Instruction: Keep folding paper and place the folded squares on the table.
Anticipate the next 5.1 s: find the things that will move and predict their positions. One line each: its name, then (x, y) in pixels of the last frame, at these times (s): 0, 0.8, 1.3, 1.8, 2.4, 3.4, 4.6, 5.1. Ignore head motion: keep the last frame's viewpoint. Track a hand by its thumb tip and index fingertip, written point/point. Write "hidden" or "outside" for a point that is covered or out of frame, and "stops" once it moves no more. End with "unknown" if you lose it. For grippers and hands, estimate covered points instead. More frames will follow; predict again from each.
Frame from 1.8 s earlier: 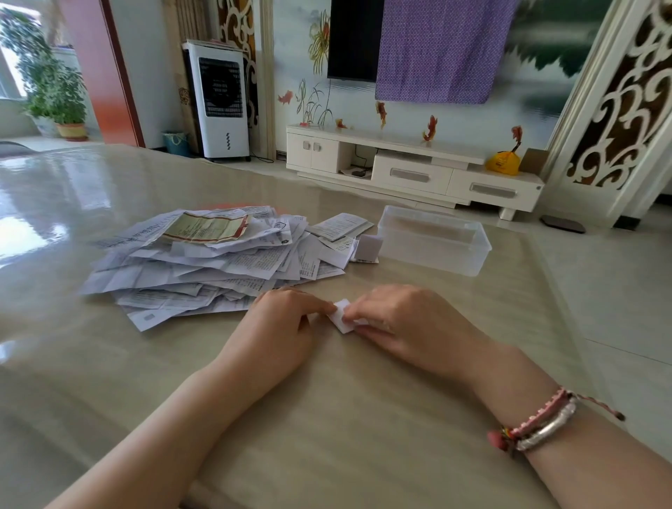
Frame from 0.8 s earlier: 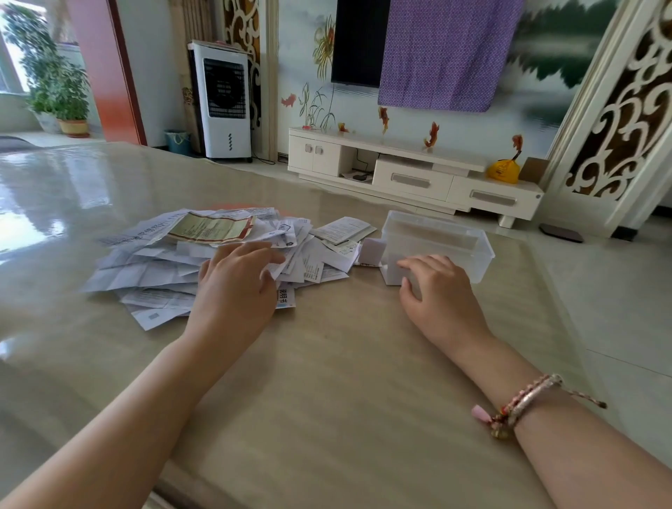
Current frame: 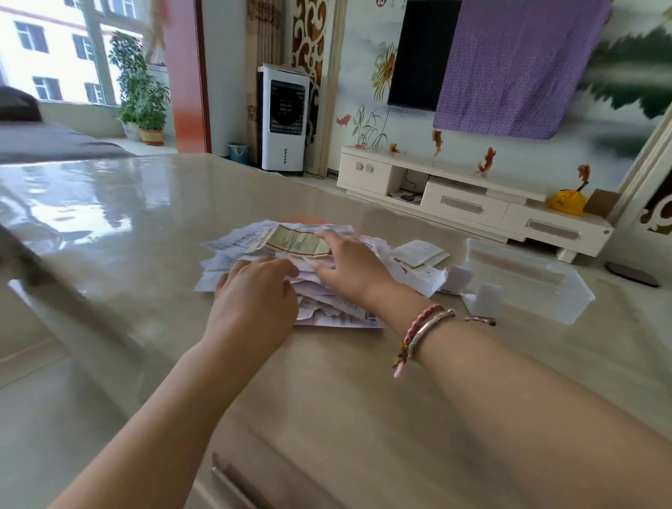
yellowish leaflet with red border: (298, 241) (403, 285) (461, 341) (443, 351) (451, 358) (439, 342) (458, 356) (444, 348)
left hand: (282, 277)/(299, 263) (396, 305)/(400, 287) (433, 351)/(427, 324) (422, 362)/(405, 353) (462, 391)/(439, 355) (423, 330)/(412, 312) (433, 363)/(438, 361) (435, 340)/(404, 347)
right hand: (312, 261)/(318, 232) (434, 310)/(424, 292) (471, 357)/(474, 356) (455, 360)/(455, 303) (471, 372)/(448, 355) (442, 326)/(452, 316) (463, 364)/(466, 363) (447, 328)/(462, 344)

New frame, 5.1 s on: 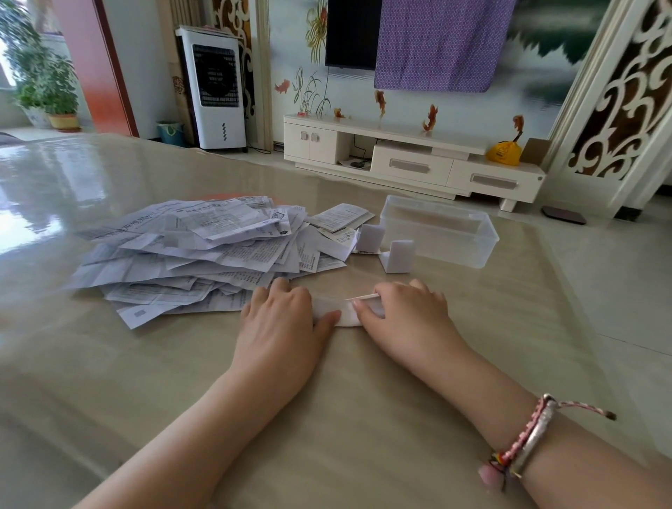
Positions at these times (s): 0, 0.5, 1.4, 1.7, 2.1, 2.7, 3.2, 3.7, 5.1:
yellowish leaflet with red border: (346, 311) (346, 312) (347, 313) (349, 312) (348, 313) (348, 313) (342, 314) (344, 300) (424, 260)
left hand: (338, 304)/(307, 316) (340, 305)/(303, 309) (335, 302)/(304, 311) (335, 304)/(304, 310) (335, 304)/(304, 310) (333, 301)/(301, 298) (291, 307)/(299, 284) (321, 301)/(316, 273) (333, 264)/(340, 272)
right hand: (352, 289)/(371, 303) (338, 307)/(374, 277) (348, 310)/(357, 300) (352, 312)/(373, 286) (382, 314)/(384, 291) (392, 316)/(362, 286) (365, 319)/(345, 307) (369, 303)/(353, 296) (447, 263)/(436, 259)

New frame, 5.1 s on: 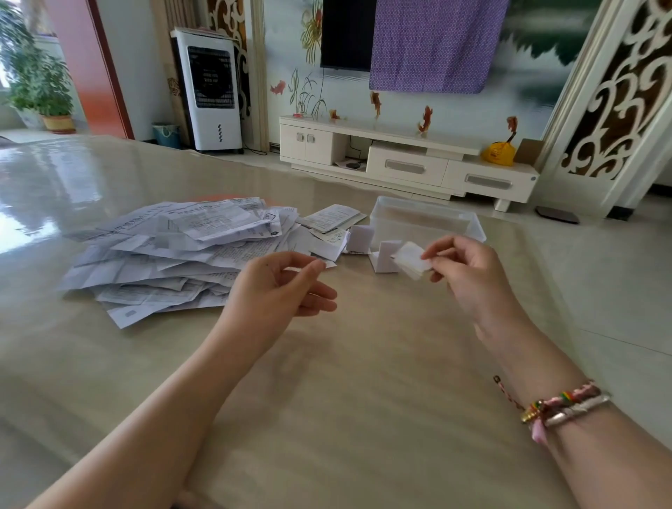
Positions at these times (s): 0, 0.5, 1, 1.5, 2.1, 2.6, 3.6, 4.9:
white printed leaflet: (215, 221) (215, 221) (215, 221) (209, 221) (250, 270) (340, 286) (336, 318) (341, 315)
left hand: (321, 263)/(328, 271) (319, 265)/(333, 272) (261, 264)/(276, 270) (178, 260)/(187, 263) (249, 293)/(242, 248) (319, 307)/(322, 312) (334, 335)/(327, 313) (323, 301)/(305, 277)
right hand: (433, 261)/(423, 258) (430, 277)/(405, 258) (394, 277)/(362, 257) (226, 240)/(231, 206) (288, 285)/(279, 282) (373, 288)/(381, 279) (352, 330)/(342, 311) (351, 297)/(365, 295)

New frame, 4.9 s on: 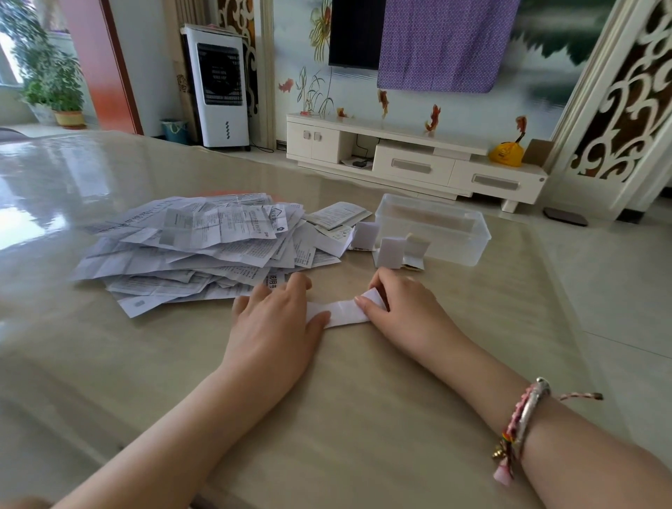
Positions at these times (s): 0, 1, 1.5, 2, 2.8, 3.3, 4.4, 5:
white printed leaflet: (345, 311) (342, 308) (348, 315) (348, 306) (394, 279) (439, 271) (440, 256) (440, 256)
white printed leaflet: (205, 225) (205, 225) (205, 225) (205, 225) (205, 225) (205, 225) (205, 223) (289, 270)
left hand: (327, 296)/(311, 272) (309, 300)/(311, 270) (337, 324)/(338, 313) (329, 309)/(337, 296) (345, 276)/(347, 274) (333, 277)/(344, 280) (178, 268)/(192, 269) (278, 311)/(267, 238)
right hand: (355, 292)/(370, 291) (358, 303)/(358, 276) (350, 321)/(346, 311) (353, 299)/(354, 288) (417, 277)/(409, 275) (438, 266)/(441, 266) (199, 262)/(203, 215) (335, 285)/(327, 290)

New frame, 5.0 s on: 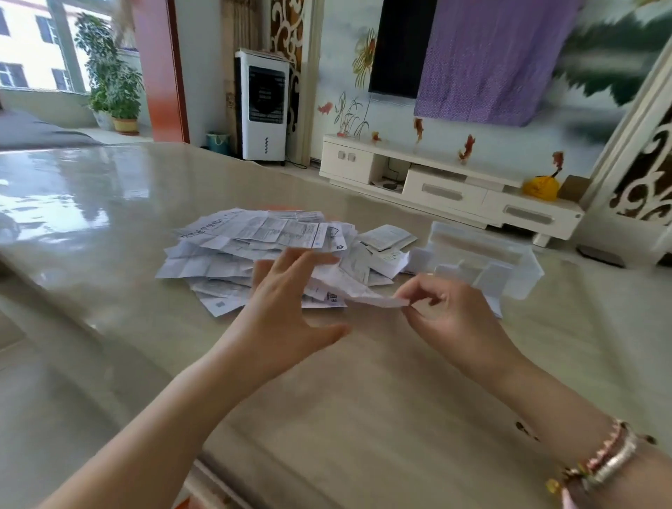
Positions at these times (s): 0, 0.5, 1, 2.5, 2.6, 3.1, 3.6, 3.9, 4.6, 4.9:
white printed leaflet: (355, 288) (393, 315) (400, 332) (403, 339) (404, 339) (409, 339) (420, 329) (428, 327) (523, 305) (510, 308)
left hand: (352, 325)/(346, 258) (372, 321)/(377, 318) (376, 332)/(371, 285) (377, 327)/(380, 294) (378, 329)/(389, 313) (399, 343)/(396, 328) (408, 331)/(400, 296) (401, 320)/(404, 312) (412, 297)/(420, 298) (406, 304)/(415, 304)
right hand: (400, 306)/(395, 310) (414, 317)/(429, 326) (425, 332)/(445, 335) (426, 334)/(427, 322) (427, 335)/(423, 314) (432, 351)/(413, 335) (417, 327)/(413, 333) (422, 322)/(431, 313) (524, 301)/(526, 301) (515, 305)/(511, 309)

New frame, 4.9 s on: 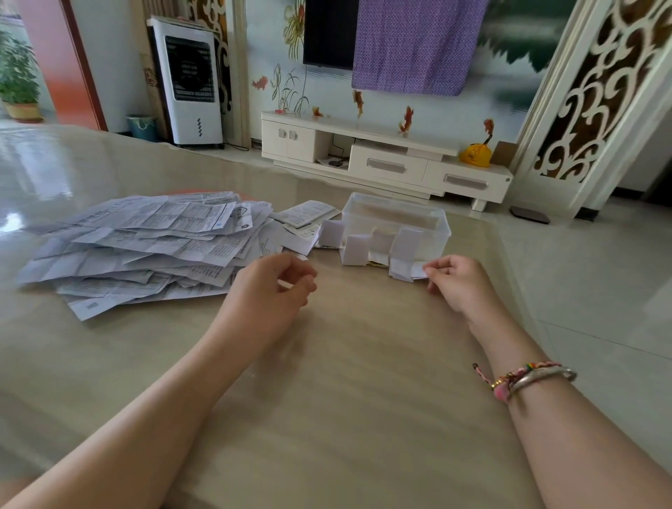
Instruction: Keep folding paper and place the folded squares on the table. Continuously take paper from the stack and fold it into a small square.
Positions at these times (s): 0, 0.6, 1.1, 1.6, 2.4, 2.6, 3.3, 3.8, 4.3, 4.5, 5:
white printed leaflet: (421, 270) (429, 258) stops
white leaflet with dense text: (182, 216) (182, 216) (168, 213) (165, 229) (284, 296) (289, 300) (297, 284) (299, 285) (300, 288) (302, 289) (298, 281)
left hand: (307, 278)/(316, 277) (261, 266)/(274, 268) (167, 261)/(177, 263) (215, 266)/(156, 209) (296, 290)/(287, 275) (296, 274)/(281, 283) (251, 275)/(282, 269) (278, 284)/(279, 272) (293, 275)/(293, 274) (297, 274)/(293, 272) (296, 281)/(288, 279)
right hand: (426, 267)/(423, 271) (358, 264)/(342, 268) (196, 233)/(200, 199) (216, 244)/(211, 246) (304, 272)/(309, 266) (305, 279)/(300, 276) (328, 268)/(304, 272) (314, 277)/(308, 253) (304, 280)/(304, 264) (310, 276)/(313, 267) (305, 290)/(307, 283)

